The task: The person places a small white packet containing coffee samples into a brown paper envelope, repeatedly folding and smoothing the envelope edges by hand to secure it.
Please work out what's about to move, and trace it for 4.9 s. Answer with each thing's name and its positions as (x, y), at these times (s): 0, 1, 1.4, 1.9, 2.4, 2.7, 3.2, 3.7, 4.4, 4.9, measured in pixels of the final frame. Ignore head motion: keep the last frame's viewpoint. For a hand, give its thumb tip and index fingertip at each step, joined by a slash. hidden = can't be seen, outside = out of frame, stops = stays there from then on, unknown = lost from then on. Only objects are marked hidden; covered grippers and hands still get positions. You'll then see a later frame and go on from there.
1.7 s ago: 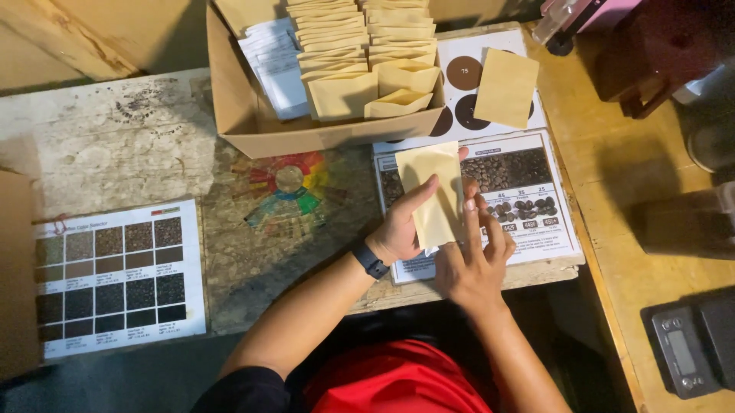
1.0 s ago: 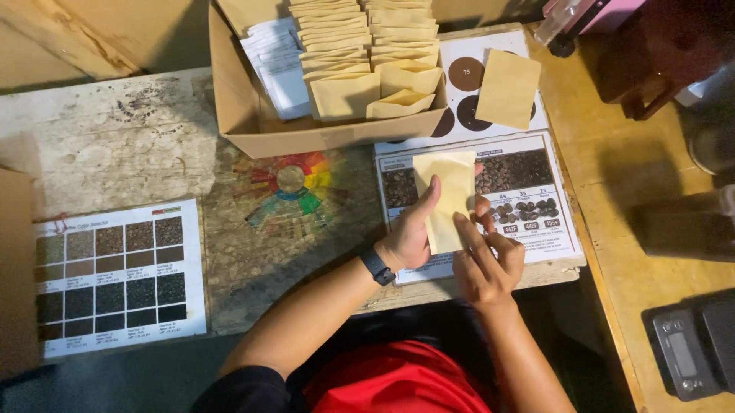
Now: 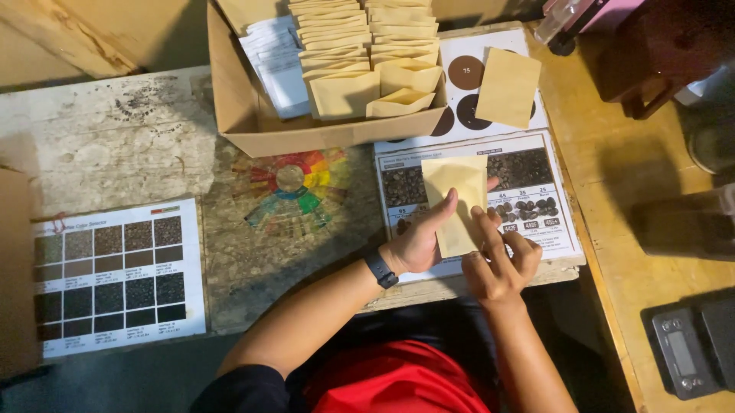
brown paper envelope: (457, 204) (461, 204) (453, 186) (471, 189) (477, 191) (483, 201) (466, 210) (474, 215) (476, 205) (479, 202)
left hand: (453, 197)/(492, 188) (471, 200)/(479, 187) (464, 206)/(465, 186) (458, 188)/(445, 209) (477, 210)/(471, 199) (470, 222)/(470, 202) (458, 187)/(448, 200) (462, 212)/(442, 212) (462, 197)/(448, 205) (454, 211)/(440, 210)
right hand: (483, 233)/(477, 258) (488, 244)/(481, 265) (471, 214)/(478, 219) (500, 195)/(502, 199) (492, 199)/(488, 204) (493, 192)/(490, 194) (476, 214)/(479, 230) (474, 216)/(486, 214) (476, 217)/(471, 220) (479, 217)/(474, 220)

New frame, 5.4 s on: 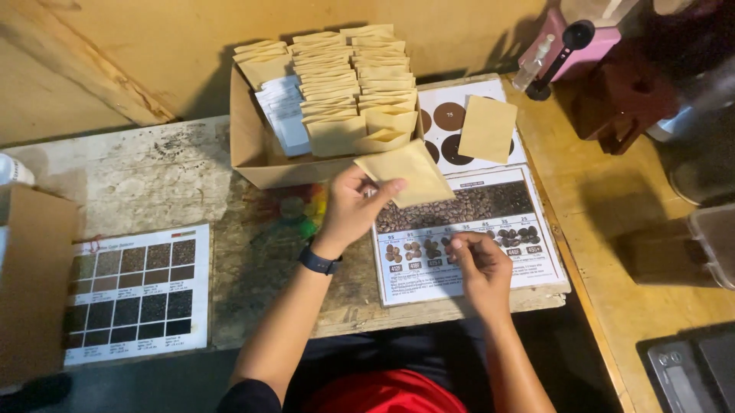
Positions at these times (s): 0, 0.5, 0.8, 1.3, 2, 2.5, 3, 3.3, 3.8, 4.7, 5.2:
brown paper envelope: (407, 174) (301, 120) (340, 139) stops
small white coffee packet: hidden hidden hidden hidden (265, 93) (383, 198) (451, 224) (444, 215) (458, 218) (453, 233) (450, 240)
left hand: (403, 185)/(396, 173) (300, 129)/(293, 107) (326, 141)/(325, 133) (254, 113)/(259, 116) (247, 103)/(247, 103) (366, 182)/(371, 176) (444, 242)/(423, 242) (440, 232)/(428, 240) (446, 242)/(439, 235) (433, 223)/(431, 223) (433, 222)/(438, 219)
right hand: (454, 242)/(452, 241) (448, 244)/(445, 243) (448, 243)/(448, 240) (445, 244)/(443, 242) (445, 244)/(442, 240) (444, 256)/(439, 239) (462, 238)/(452, 255) (452, 242)/(445, 258) (465, 239)/(457, 253) (448, 248)/(450, 257) (441, 249)/(445, 263)

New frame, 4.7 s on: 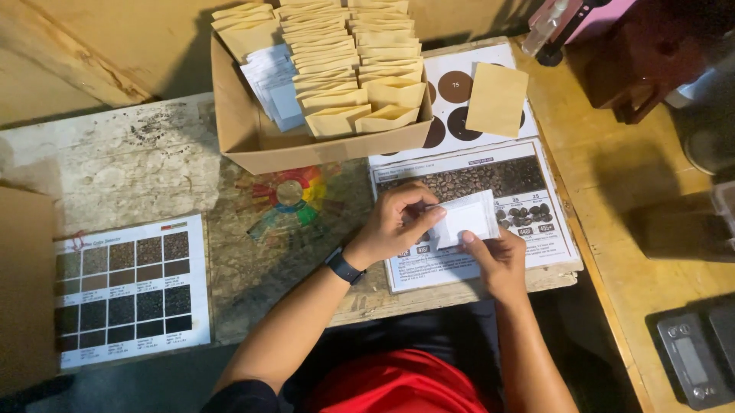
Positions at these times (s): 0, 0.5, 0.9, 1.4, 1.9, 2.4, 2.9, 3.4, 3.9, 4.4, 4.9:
small white coffee packet: (465, 219) (463, 227) (460, 226) (458, 223) (450, 230) (462, 222) (461, 221) (450, 225) (451, 226) (446, 231) (462, 223)
left hand: (445, 210)/(443, 210) (447, 210)/(452, 207) (450, 215)/(453, 206) (446, 210)/(454, 201) (450, 219)/(452, 216) (449, 219)/(437, 224) (445, 202)/(443, 219) (451, 216)/(440, 223) stops
right hand: (459, 234)/(461, 243) (451, 235)/(456, 249) (442, 240)/(448, 251) (437, 238)/(440, 248) (447, 237)/(450, 258) (467, 228)/(462, 248) (463, 231)/(463, 250) (448, 237)/(449, 256) (446, 235)/(447, 256) (445, 237)/(447, 253) (456, 230)/(462, 258)

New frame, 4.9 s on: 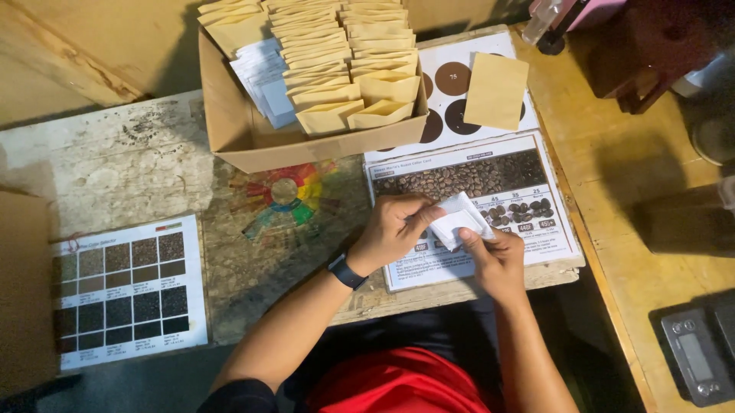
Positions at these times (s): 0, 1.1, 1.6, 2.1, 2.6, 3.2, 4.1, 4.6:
small white coffee packet: (459, 220) (467, 212) (469, 212) (453, 219) (444, 228) (453, 215) (455, 218) (433, 229)
left hand: (441, 204)/(434, 225) (445, 206)/(446, 215) (445, 223)/(444, 222) (443, 217)/(437, 204) (444, 211)/(440, 216) (450, 233)/(440, 232) (448, 220)/(440, 209) (437, 215)/(443, 194)
right hand: (453, 227)/(460, 256) (463, 221)/(470, 233) (464, 221)/(469, 231) (444, 230)/(449, 242) (437, 241)/(442, 250) (459, 222)/(461, 236) (465, 226)/(471, 218) (461, 220)/(476, 195)

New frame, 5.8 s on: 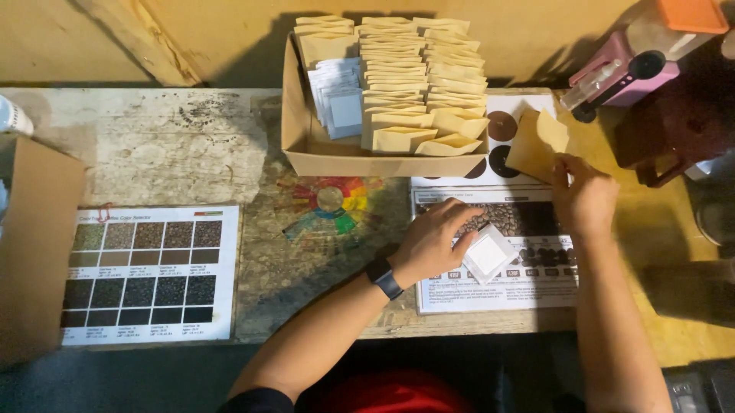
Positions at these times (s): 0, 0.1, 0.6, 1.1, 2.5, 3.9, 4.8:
brown paper envelope: (552, 133) (590, 160) (508, 229) (508, 219) (482, 226) (458, 235) (458, 237)
left hand: (474, 233)/(480, 212) (474, 229)/(479, 210) (484, 232)/(476, 185) (503, 248)/(494, 235) (461, 205)/(472, 196) (445, 218)/(446, 167) (441, 215)/(452, 165)
right hand: (559, 164)/(559, 159) (578, 160)/(578, 161) (540, 256)/(539, 256) (497, 251)/(497, 246) (499, 252)/(490, 258) (463, 273)/(481, 289) (470, 274)/(474, 292)

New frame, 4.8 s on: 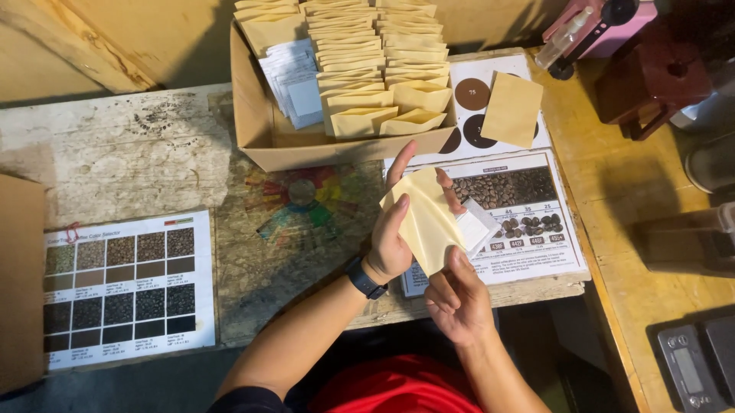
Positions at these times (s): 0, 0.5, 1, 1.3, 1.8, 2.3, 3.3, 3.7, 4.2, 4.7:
small white coffee packet: (477, 226) (477, 226) (477, 226) (477, 226) (477, 226) (477, 226) (464, 241) (469, 245) (472, 278) (467, 267)
brown paper envelope: (426, 218) (480, 216) (428, 224) (432, 223) (432, 221) (430, 220) (414, 205) stops
left hand: (407, 198)/(417, 142) (420, 187)/(425, 154) (430, 200)/(436, 154) (437, 214)/(440, 152) (437, 206)/(440, 152) (436, 204)/(438, 151) (408, 182)/(409, 151) (407, 182)/(409, 151) (407, 180)/(406, 146) (412, 184)/(410, 144)
right hand: (452, 253)/(457, 271) (488, 256)/(477, 263) (426, 265)/(438, 283) (419, 262)/(442, 282) (424, 260)/(441, 272) (420, 263)/(438, 264) (488, 248)/(461, 213) (474, 266)/(470, 221) (470, 300)/(474, 248) (463, 274)/(470, 242)

